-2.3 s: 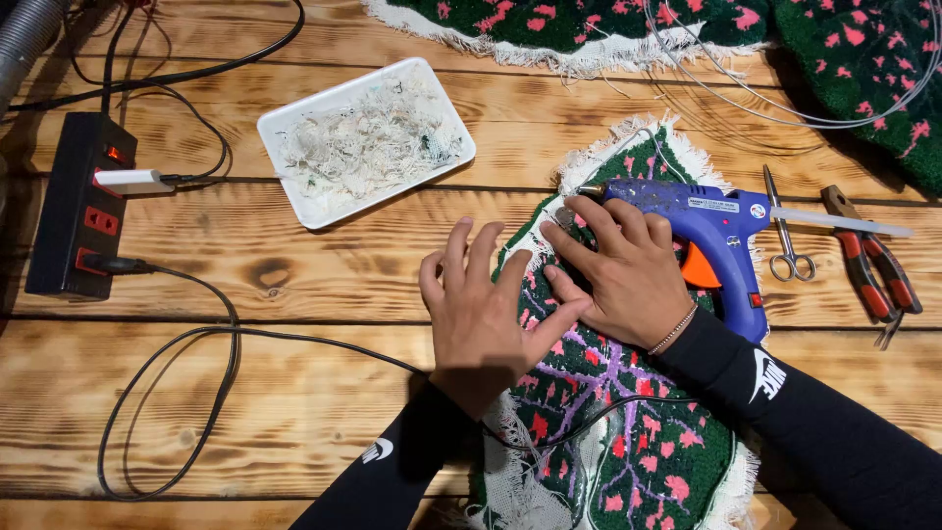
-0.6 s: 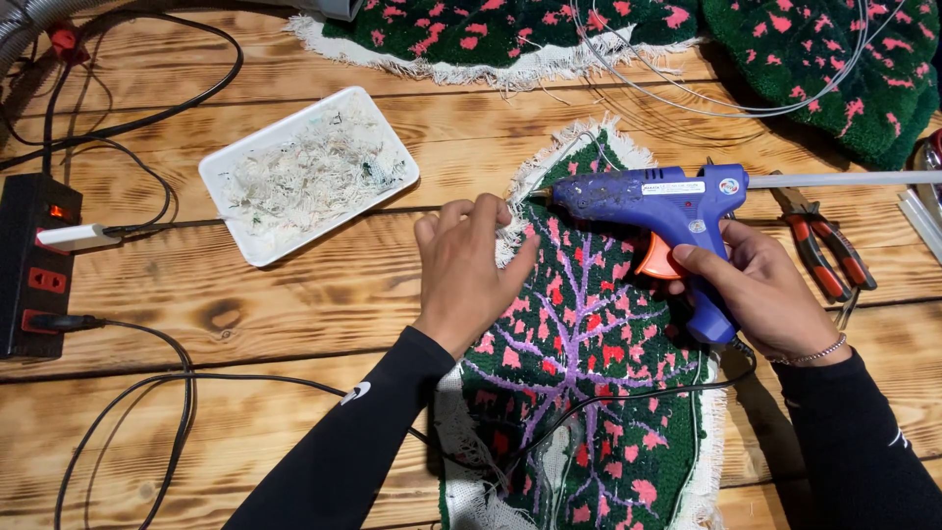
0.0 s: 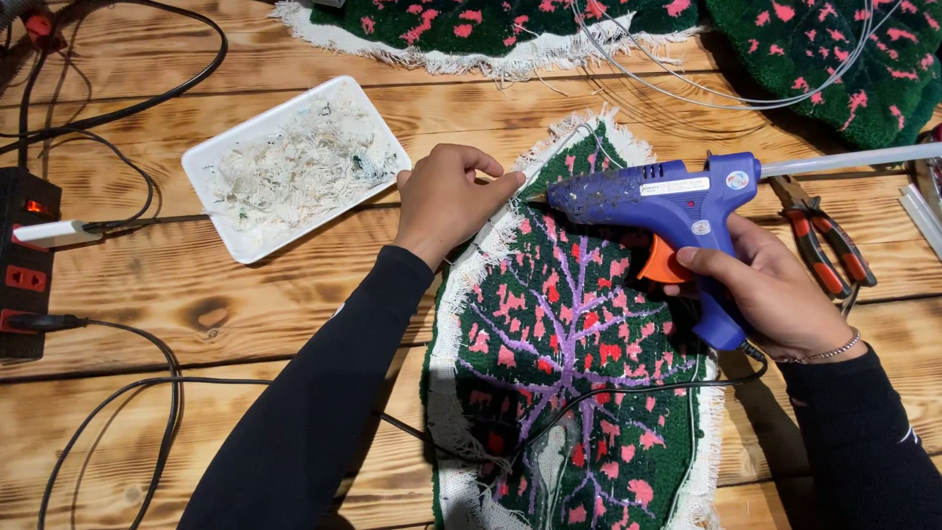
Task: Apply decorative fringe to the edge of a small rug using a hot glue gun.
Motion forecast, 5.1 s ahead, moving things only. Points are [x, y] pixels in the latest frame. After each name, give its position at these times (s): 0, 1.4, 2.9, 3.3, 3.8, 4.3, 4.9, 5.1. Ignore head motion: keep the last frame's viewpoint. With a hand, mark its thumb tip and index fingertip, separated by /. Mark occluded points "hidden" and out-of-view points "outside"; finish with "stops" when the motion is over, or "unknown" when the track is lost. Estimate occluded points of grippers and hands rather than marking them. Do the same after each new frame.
left hand: [521, 184]/[496, 188] [526, 219]/[510, 211] [527, 243]/[518, 238] [527, 260]/[517, 242] [519, 261]/[501, 260] [444, 222]/[447, 207] [360, 174]/[351, 174] [356, 164]/[341, 168]

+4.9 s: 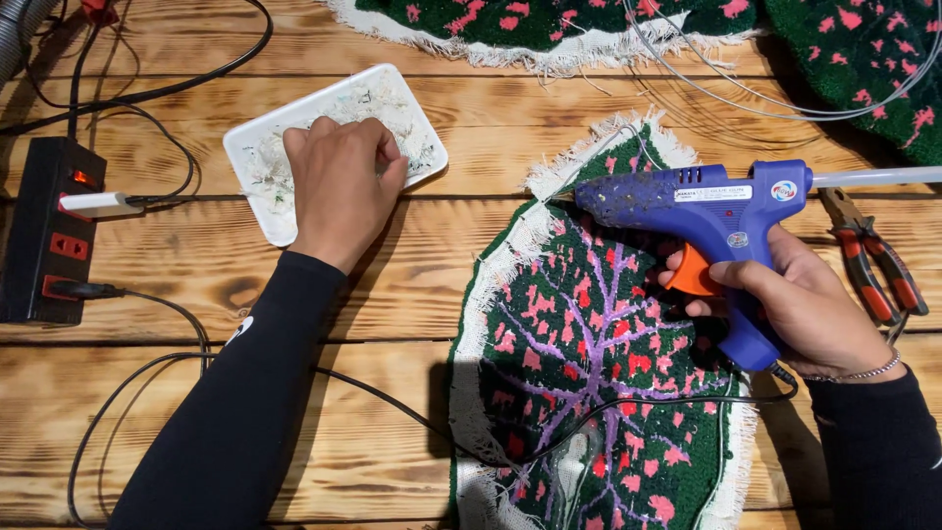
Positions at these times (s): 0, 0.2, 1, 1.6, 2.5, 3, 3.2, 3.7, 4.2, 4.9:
blue hot glue gun: [714, 209] [712, 209] [712, 204] [706, 209] [717, 207] [721, 205] [721, 203] [722, 202] [727, 194] [734, 198]
left hand: [401, 162]/[392, 162] [398, 151]/[383, 155] [393, 132]/[379, 123] [496, 168]/[483, 163] [538, 175]/[519, 157] [543, 180]/[528, 148] [545, 178]/[531, 144] [551, 174]/[539, 141] [553, 172]/[543, 140] [551, 178]/[532, 143]
right hand: [722, 271]/[706, 238] [722, 272]/[714, 245] [724, 271]/[717, 238] [716, 272]/[710, 241] [723, 268]/[718, 230] [724, 266]/[719, 228] [723, 264]/[716, 232] [723, 262]/[718, 221] [726, 260]/[719, 212] [744, 246]/[726, 236]

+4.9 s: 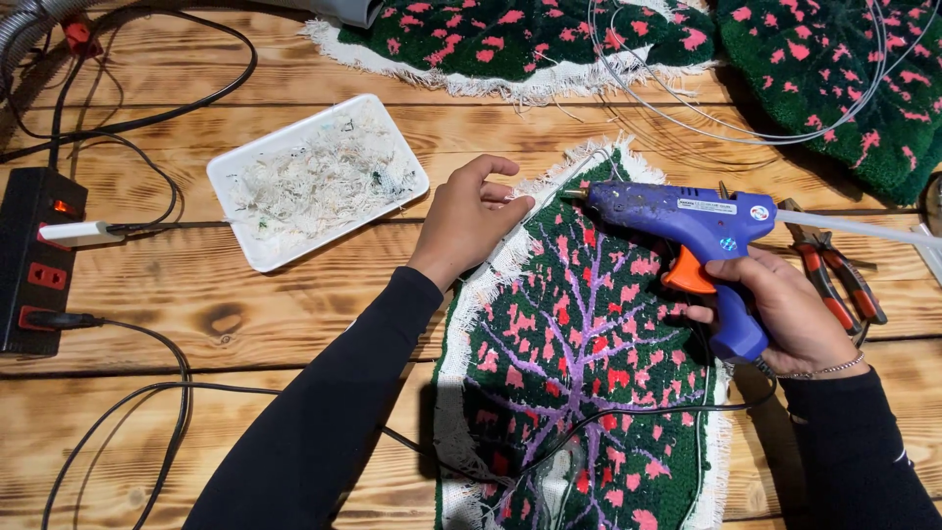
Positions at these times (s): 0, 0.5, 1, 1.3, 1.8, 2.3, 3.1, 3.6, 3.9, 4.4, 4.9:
left hand: [532, 203]/[512, 170] [530, 203]/[507, 203] [529, 199]/[518, 199] [539, 209]/[531, 196] [510, 191]/[493, 176] [527, 205]/[513, 190] [517, 209]/[506, 192] [510, 203]/[503, 193] [507, 199]/[500, 190] stops
right hand: [716, 266]/[699, 256] [708, 269]/[694, 275] [693, 239]/[717, 223] [578, 220]/[585, 187] [557, 242]/[545, 229] [555, 262]/[538, 221] [547, 279]/[531, 229] [536, 292]/[522, 243] [533, 293]/[516, 237] [529, 294]/[519, 238] [535, 293]/[528, 242]

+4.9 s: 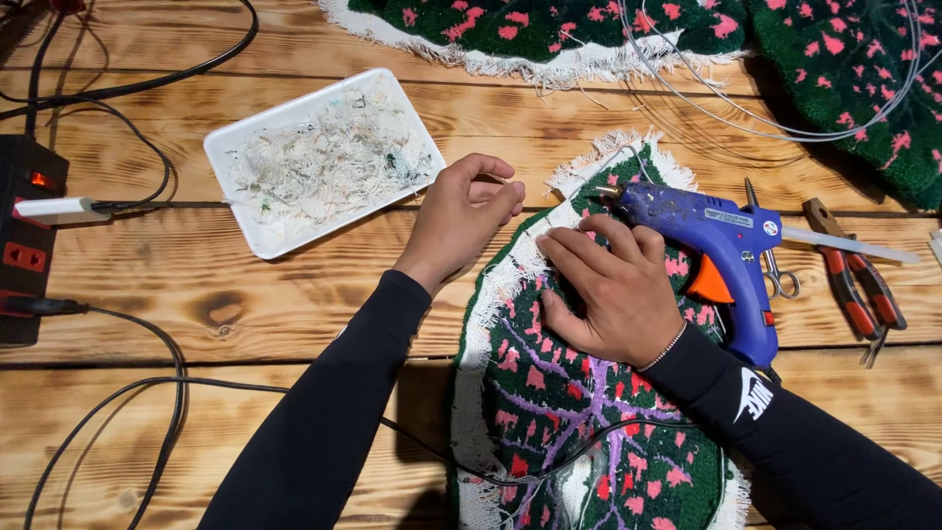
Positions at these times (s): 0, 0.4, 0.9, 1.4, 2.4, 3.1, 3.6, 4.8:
green leaf-shaped rug with purple veins and white fringe: [602, 362] [604, 356] [606, 357] [605, 360] [606, 364] [608, 368] [607, 367] [619, 374]
left hand: [520, 188]/[511, 178] [521, 185]/[514, 176] [520, 188]/[512, 177] [520, 187]/[514, 175] [520, 188]/[513, 177] [520, 189]/[514, 177] [521, 189]/[515, 177] [506, 227]/[502, 214]
right hand: [549, 294]/[544, 240] [537, 288]/[540, 230] [539, 299]/[528, 239] [536, 306]/[526, 247] [539, 313]/[523, 256] [540, 323]/[514, 267] [538, 324]/[516, 272] [538, 335]/[515, 281]

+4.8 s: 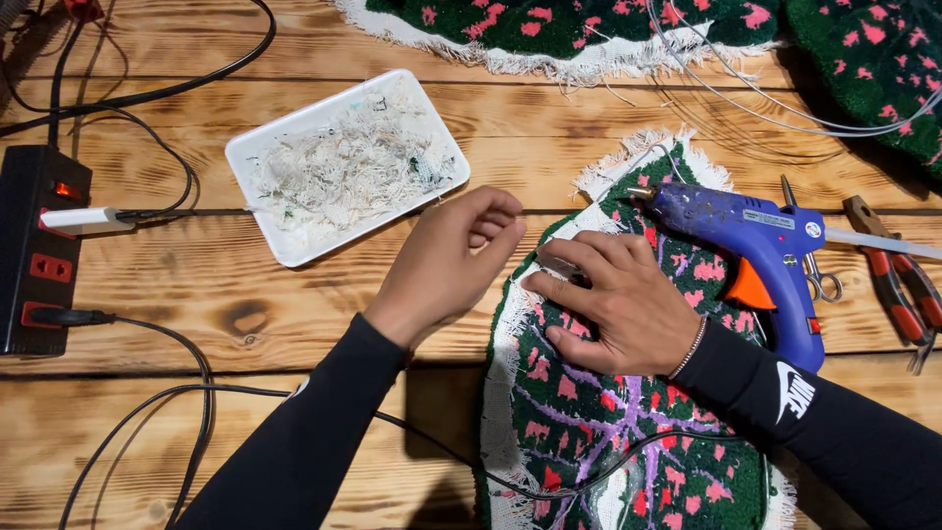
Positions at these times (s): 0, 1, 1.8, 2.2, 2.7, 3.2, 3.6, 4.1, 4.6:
blue hot glue gun: [760, 236] [760, 236] [760, 236] [760, 236] [760, 236] [756, 237] [759, 229] [762, 223] [782, 219]
left hand: [519, 228]/[515, 215] [521, 330]/[529, 294] [537, 348]/[524, 293] [544, 341]/[521, 284] [559, 324]/[544, 251] [578, 306]/[556, 247] [606, 317]/[578, 243] [629, 312]/[593, 242] [640, 315]/[593, 240]
right hand: [553, 336]/[529, 282] [555, 342]/[535, 284] [556, 335]/[537, 275] [552, 331]/[547, 263] [565, 324]/[559, 259] [753, 303]/[790, 275] [766, 287]/[779, 270] [767, 283]/[785, 260] [777, 287]/[784, 277]

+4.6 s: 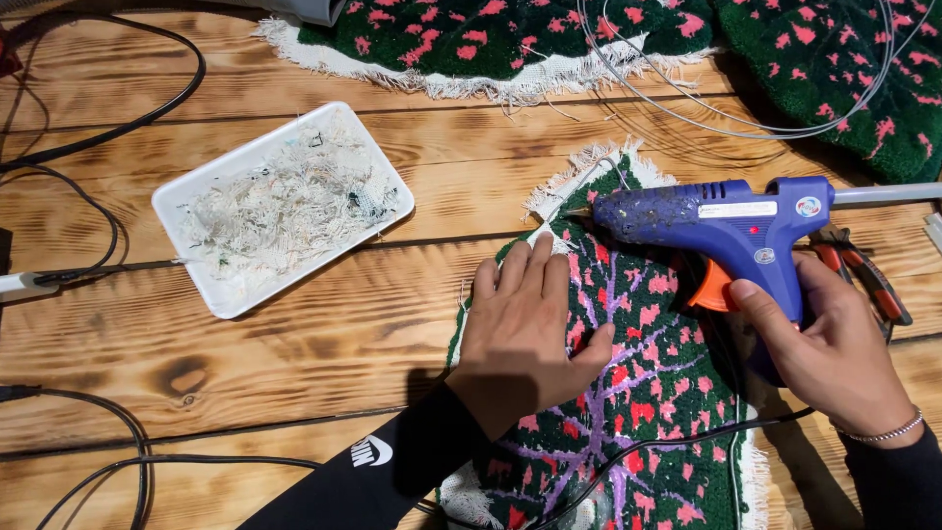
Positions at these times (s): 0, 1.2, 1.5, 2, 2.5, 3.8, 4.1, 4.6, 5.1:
left hand: [603, 332]/[552, 256] [533, 203]/[517, 208] [550, 192]/[529, 196] [546, 192]/[527, 170] stops
right hand: [741, 291]/[748, 280] [748, 308]/[728, 261] [751, 311]/[728, 253] [750, 278]/[719, 256] [738, 275]/[708, 267] [742, 271]/[733, 250] [743, 269]/[735, 241] [746, 263]/[730, 238] [752, 263]/[727, 238]

